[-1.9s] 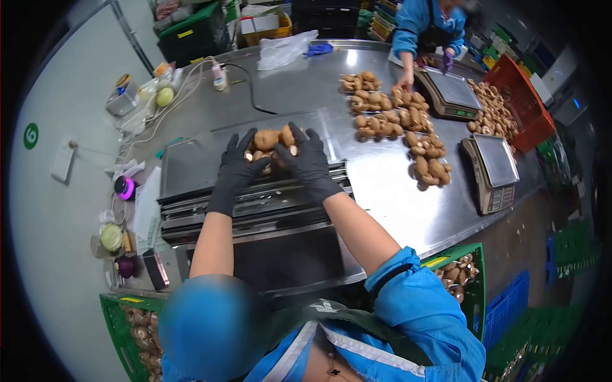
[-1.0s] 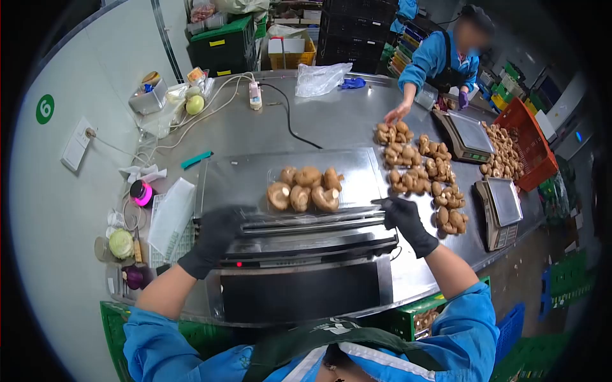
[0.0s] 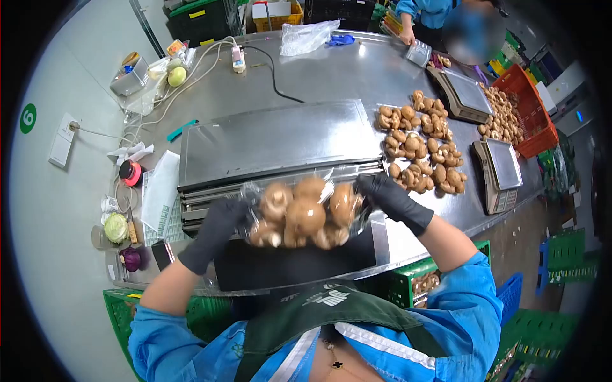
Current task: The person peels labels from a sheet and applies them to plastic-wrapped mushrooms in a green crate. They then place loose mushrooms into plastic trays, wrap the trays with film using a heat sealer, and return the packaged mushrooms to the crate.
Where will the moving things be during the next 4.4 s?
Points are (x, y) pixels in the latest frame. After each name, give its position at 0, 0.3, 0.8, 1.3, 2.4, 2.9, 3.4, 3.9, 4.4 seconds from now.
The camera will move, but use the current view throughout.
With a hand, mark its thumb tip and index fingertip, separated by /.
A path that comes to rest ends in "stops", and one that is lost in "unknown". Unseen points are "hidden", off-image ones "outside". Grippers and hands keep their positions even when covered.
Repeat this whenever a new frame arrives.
clear tray of brown mushrooms: (304, 214) (301, 246) (292, 295) (315, 331) hidden hidden hidden hidden hidden
clear tray of brown mushrooms: (411, 175) (411, 175) (411, 175) (411, 175) (418, 177) (413, 181) (305, 141) (297, 144) (297, 144)
left hand: (249, 202)/(255, 205) (255, 250)/(258, 251) (274, 307)/(280, 302) (316, 333)/(321, 328) (419, 186)/(408, 168) (418, 175)/(402, 160) (295, 131)/(280, 120) (218, 201)/(241, 192) (188, 96)/(201, 88)
right hand: (354, 175)/(349, 194) (356, 231)/(354, 240) (326, 284)/(322, 286) (349, 332)/(345, 313) (441, 184)/(447, 175) (426, 177)/(432, 169) (321, 145)/(342, 115) (377, 177)/(366, 167) (385, 73)/(375, 71)

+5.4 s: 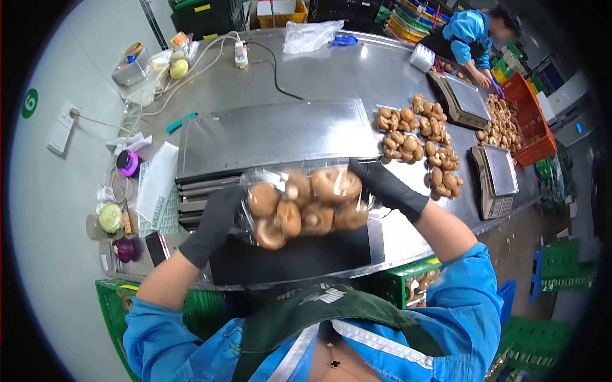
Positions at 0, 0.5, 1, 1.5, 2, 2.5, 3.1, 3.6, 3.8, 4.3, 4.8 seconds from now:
clear tray of brown mushrooms: (304, 204) (304, 258) (312, 308) (355, 314) (459, 296) (456, 293) (459, 292) hidden hidden hidden hidden
clear tray of brown mushrooms: (445, 182) (445, 182) (445, 182) (445, 182) (445, 182) (445, 182) (445, 182) (443, 182) (435, 187) (374, 134) (298, 137)
left hand: (244, 188)/(252, 189) (238, 260)/(243, 262) (299, 299)/(305, 295) (365, 311)/(366, 315) (405, 288)/(407, 288) unknown
right hand: (347, 162)/(342, 181) (364, 246)/(359, 249) (306, 305)/(315, 298) (393, 341)/(406, 310) (472, 296)/(480, 305) (466, 287)/(474, 288) (471, 284)/(485, 287) (457, 176)/(463, 175) (449, 185)/(453, 183) (390, 137)/(414, 118) (377, 169)/(374, 160)

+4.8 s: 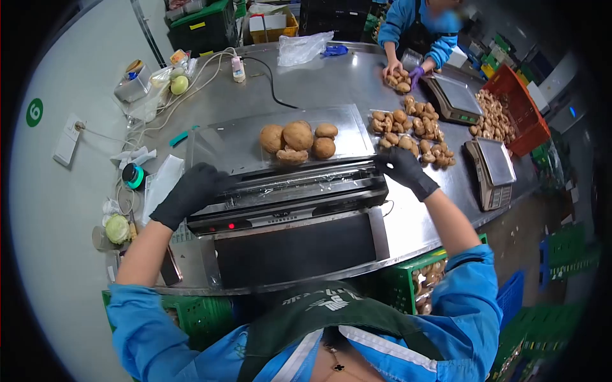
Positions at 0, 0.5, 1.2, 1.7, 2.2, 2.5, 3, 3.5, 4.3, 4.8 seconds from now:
clear tray of brown mushrooms: (297, 141) (297, 141) (303, 167) (308, 232) (316, 289) (317, 304) (363, 306) (464, 314) hidden hidden
clear tray of brown mushrooms: (398, 144) (398, 144) (398, 144) (398, 144) (398, 144) (398, 144) (398, 144) (398, 144) (398, 145) (414, 185)
left hand: (226, 183)/(237, 159) (213, 137)/(222, 126) (262, 155)/(265, 153) (264, 229)/(269, 230) (273, 295)/(276, 289) (303, 307)/(310, 300) (349, 311)/(360, 304) (409, 283)/(410, 283) (410, 259)/(412, 257) (421, 194)/(418, 182)
right hand: (374, 165)/(371, 157) (379, 126)/(372, 123) (340, 143)/(334, 147) (343, 211)/(341, 222) (356, 276)/(350, 277) (335, 306)/(318, 308) (399, 333)/(414, 301) (475, 315)/(478, 317) (416, 149)/(420, 139) (423, 178)/(431, 171)

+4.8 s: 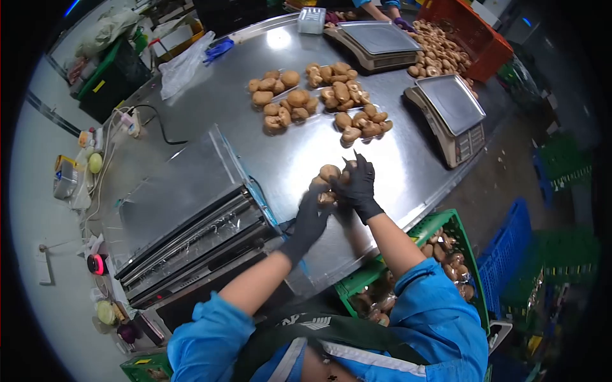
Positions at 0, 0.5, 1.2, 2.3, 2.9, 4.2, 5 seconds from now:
clear tray of brown mushrooms: (333, 183) (311, 156) (153, 221) (156, 224) (204, 300) (293, 375) (444, 295)
left hand: (329, 205)/(323, 190) (288, 165)/(267, 147) (129, 281)/(132, 268) (135, 218)/(136, 209) (172, 298)/(180, 294) (309, 381)/(327, 376) (312, 324)/(319, 320)
right hand: (337, 175)/(347, 161) (317, 151)/(336, 126) (241, 214)/(230, 205) (169, 185)/(170, 184) (220, 262)/(239, 268) outside/(313, 371) (415, 292)/(436, 282)

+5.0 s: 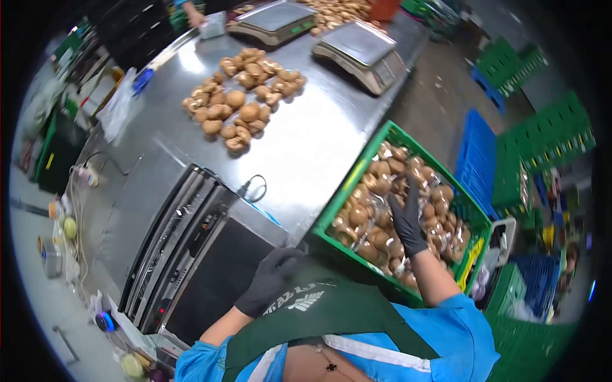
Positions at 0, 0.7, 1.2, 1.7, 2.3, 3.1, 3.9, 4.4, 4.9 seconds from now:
clear tray of brown mushrooms: (245, 127) (271, 144) (228, 117) (129, 224) (114, 236) (144, 242) (246, 305) (269, 336) (410, 240)
left hand: (297, 261)/(302, 255) (269, 149)/(253, 142) (227, 131)/(192, 125) (115, 253)/(102, 246) (109, 291)/(105, 280) (116, 260)/(117, 252) (205, 336)/(214, 339) (254, 319)/(265, 311) (335, 278)/(341, 271)
right hand: (383, 197)/(398, 180) (274, 129)/(281, 115) (234, 101)/(244, 84) (144, 201)/(136, 178) (153, 190)/(150, 189) (138, 202)/(145, 199) (271, 247)/(273, 256) (267, 330)/(254, 330) (431, 249)/(428, 239)

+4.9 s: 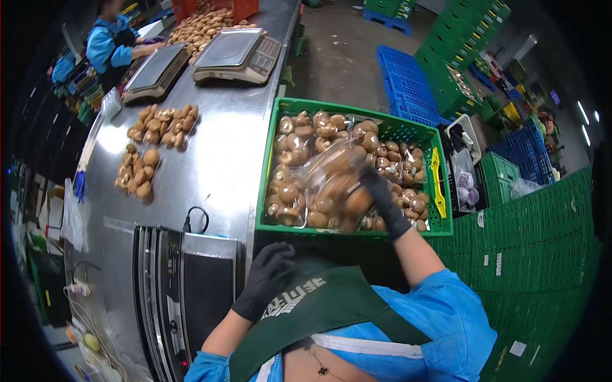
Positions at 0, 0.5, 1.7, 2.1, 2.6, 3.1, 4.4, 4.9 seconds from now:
clear tray of brown mushrooms: (337, 186) (378, 147) hidden hidden hidden hidden hidden hidden
clear tray of brown mushrooms: (180, 126) (180, 126) (195, 164) (113, 234) (118, 297) (118, 297) (199, 316) (258, 315)
left hand: (281, 257)/(287, 249) (255, 237)/(258, 231) (183, 165)/(167, 176) (106, 244)/(90, 256) (149, 367)/(140, 353) (124, 356)/(121, 349) (191, 345)/(196, 341) (258, 344)/(255, 339)
right hand: (363, 183)/(357, 176) (393, 129)/(401, 124) (186, 148)/(188, 138) (108, 219)/(102, 203) (136, 242)/(127, 245) (112, 249)/(111, 249) (174, 284)/(187, 285) (251, 279)/(254, 286)

